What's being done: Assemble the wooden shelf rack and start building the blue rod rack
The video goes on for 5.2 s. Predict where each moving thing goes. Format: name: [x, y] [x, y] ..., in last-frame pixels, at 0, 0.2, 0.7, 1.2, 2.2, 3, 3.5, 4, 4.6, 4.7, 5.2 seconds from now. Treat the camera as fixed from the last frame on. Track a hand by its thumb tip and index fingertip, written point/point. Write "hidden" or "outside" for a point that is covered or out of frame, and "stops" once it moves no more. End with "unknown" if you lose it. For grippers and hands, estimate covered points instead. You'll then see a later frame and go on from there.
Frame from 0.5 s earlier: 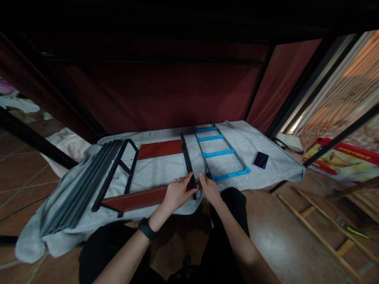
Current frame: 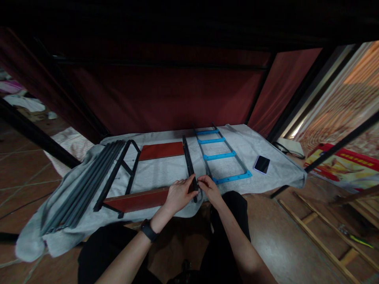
red-brown wooden shelf board: [146, 200] [145, 200] [146, 199] [145, 199] [145, 199] [142, 201] [155, 201] stops
left hand: [196, 192]/[194, 175] [196, 192]/[194, 175] [196, 193]/[195, 176] [196, 193]/[195, 176] [196, 193]/[195, 176] [185, 190]/[186, 175] [98, 198]/[102, 203] [98, 203]/[100, 204] [95, 205]/[100, 203] [96, 203]/[100, 204] [97, 205]/[99, 206]

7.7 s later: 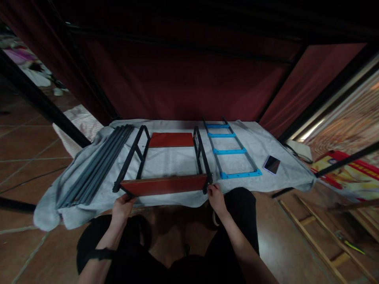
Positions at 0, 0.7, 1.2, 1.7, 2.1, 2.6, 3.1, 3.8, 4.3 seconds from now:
red-brown wooden shelf board: [166, 185] [165, 185] [167, 185] [175, 186] [177, 186] [177, 187] [176, 185] [167, 186] [167, 186]
left hand: [136, 198]/[135, 196] [141, 195]/[137, 194] [132, 199]/[134, 201] [127, 197]/[130, 195] [128, 199]/[131, 197] [129, 200]/[131, 200] [129, 200]/[131, 199] [129, 196]/[129, 197] unknown

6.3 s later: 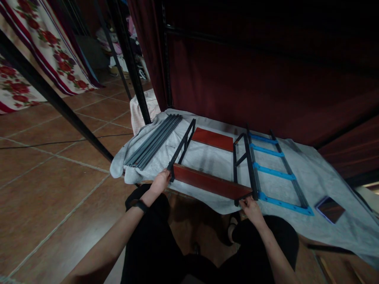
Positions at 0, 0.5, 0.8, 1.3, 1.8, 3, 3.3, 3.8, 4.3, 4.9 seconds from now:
red-brown wooden shelf board: [210, 183] [211, 183] [211, 183] [211, 183] [205, 181] [206, 177] stops
left hand: [169, 177]/[172, 177] [168, 178]/[172, 175] [168, 178]/[171, 177] [169, 178]/[170, 178] [176, 177]/[171, 166] [245, 187]/[253, 187] stops
right hand: [241, 201]/[241, 202] [241, 201]/[241, 202] [241, 201]/[241, 202] [241, 202]/[240, 202] [242, 201]/[238, 198] [241, 199]/[237, 195] [239, 195]/[239, 195] stops

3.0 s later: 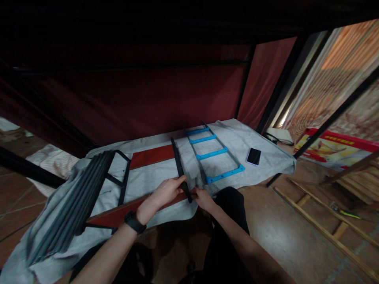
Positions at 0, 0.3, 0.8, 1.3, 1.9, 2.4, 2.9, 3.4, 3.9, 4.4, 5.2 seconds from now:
left hand: [180, 190]/[187, 185] [180, 191]/[186, 187] [180, 190]/[186, 187] [181, 190]/[187, 187] [179, 191]/[187, 187] [179, 191]/[187, 188] [180, 192]/[186, 189] [182, 192]/[187, 189] [181, 193]/[188, 188] [181, 192]/[190, 188] [180, 193]/[181, 191]
right hand: [194, 197]/[190, 197] [192, 195]/[191, 196] [191, 193]/[190, 196] [192, 194]/[190, 197] [193, 193]/[190, 195] [192, 194]/[190, 193] [193, 195]/[190, 193] [192, 196]/[189, 194] [192, 196]/[189, 194] [191, 195]/[190, 195] [190, 185]/[187, 184]

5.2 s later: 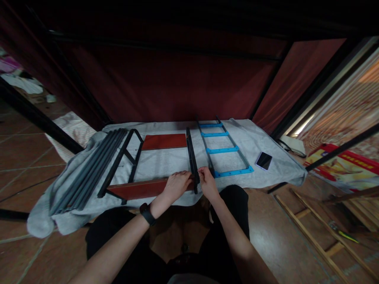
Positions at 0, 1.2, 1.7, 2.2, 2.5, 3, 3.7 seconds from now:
black metal side frame: [124, 159] hidden [130, 165] [132, 166] [133, 167] [132, 168] [130, 169]
right hand: [201, 175]/[198, 173] [157, 186]/[154, 182] [158, 186]/[157, 185] [158, 186]/[158, 185] [158, 187]/[158, 185] [157, 187]/[157, 185] [156, 178]/[156, 178]

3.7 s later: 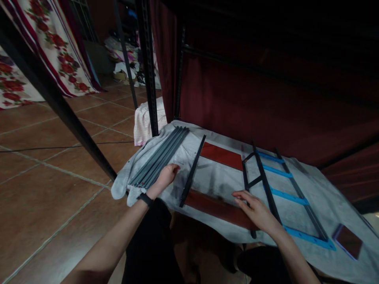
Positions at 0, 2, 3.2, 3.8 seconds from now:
left hand: [176, 172]/[180, 171] [200, 154]/[200, 153] [198, 150]/[199, 150] unknown

